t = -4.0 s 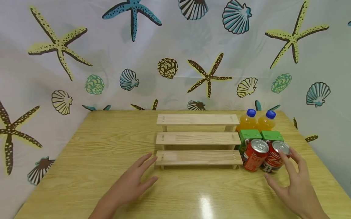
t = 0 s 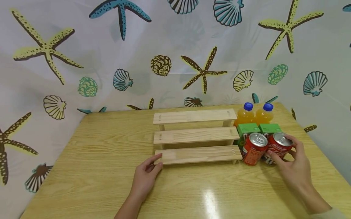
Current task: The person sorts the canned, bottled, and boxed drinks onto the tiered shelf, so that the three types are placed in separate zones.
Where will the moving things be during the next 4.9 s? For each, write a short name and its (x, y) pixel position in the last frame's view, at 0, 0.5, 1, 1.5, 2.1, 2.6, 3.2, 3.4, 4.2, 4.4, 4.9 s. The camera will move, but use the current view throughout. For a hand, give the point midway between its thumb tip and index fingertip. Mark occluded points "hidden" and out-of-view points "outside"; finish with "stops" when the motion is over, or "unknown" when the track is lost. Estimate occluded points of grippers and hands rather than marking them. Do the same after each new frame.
red cola can: (278, 148) (283, 146) (288, 145) (289, 144) (282, 147) (264, 146) (241, 140) (232, 138) (209, 128) (203, 124) (191, 117)
right hand: (258, 138) (264, 137) (269, 135) (270, 135) (263, 137) (248, 136) (226, 131) (217, 129) (195, 121) (190, 117) (178, 111)

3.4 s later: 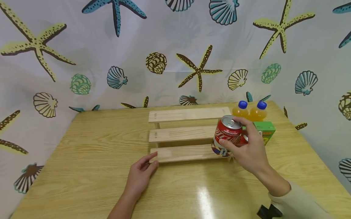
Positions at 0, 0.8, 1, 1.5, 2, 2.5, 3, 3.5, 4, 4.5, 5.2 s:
red cola can: (227, 136) (204, 126) (199, 123) (186, 115) (175, 108) (171, 104) (167, 103) stops
right hand: (213, 128) (191, 119) (186, 116) (174, 109) (163, 103) (160, 99) (156, 97) (155, 97) (162, 96) (165, 100) (174, 104)

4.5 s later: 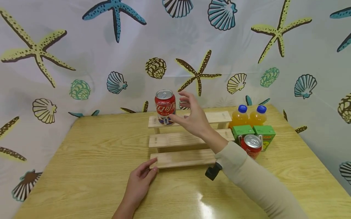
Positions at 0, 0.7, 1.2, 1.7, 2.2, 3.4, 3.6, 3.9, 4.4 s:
right hand: (165, 104) (174, 108) (181, 113) (187, 122) (192, 127) (216, 140) (221, 142) (228, 143) (236, 143)

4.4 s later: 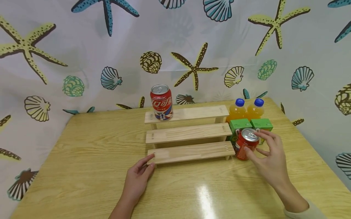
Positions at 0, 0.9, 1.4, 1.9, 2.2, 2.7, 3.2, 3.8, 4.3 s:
red cola can: (247, 144) (246, 144) (247, 144) (246, 144) (247, 144) (248, 145) (249, 145) (245, 144) (238, 140)
right hand: (233, 138) (233, 139) (231, 138) (231, 138) (231, 138) (233, 139) (235, 138) (232, 136) (226, 133)

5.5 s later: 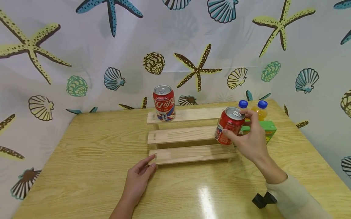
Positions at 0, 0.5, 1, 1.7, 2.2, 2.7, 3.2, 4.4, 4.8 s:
red cola can: (229, 126) (225, 116) (223, 109) (219, 102) (217, 101) stops
right hand: (217, 120) (214, 111) (211, 104) (207, 97) (204, 96) (204, 96) (210, 102) (227, 114) (233, 115)

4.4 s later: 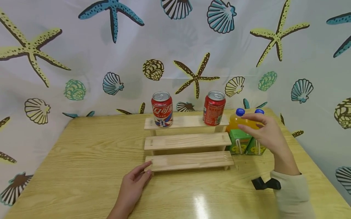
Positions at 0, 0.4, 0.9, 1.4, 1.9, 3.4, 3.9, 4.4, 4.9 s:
green drink carton: (257, 145) (257, 145) (257, 145) (257, 145) (257, 145) (264, 142) (275, 141) (278, 141) (265, 141)
right hand: (224, 121) (230, 121) (242, 124) (249, 128) (249, 133) (247, 135) (258, 134) (257, 133) (247, 133)

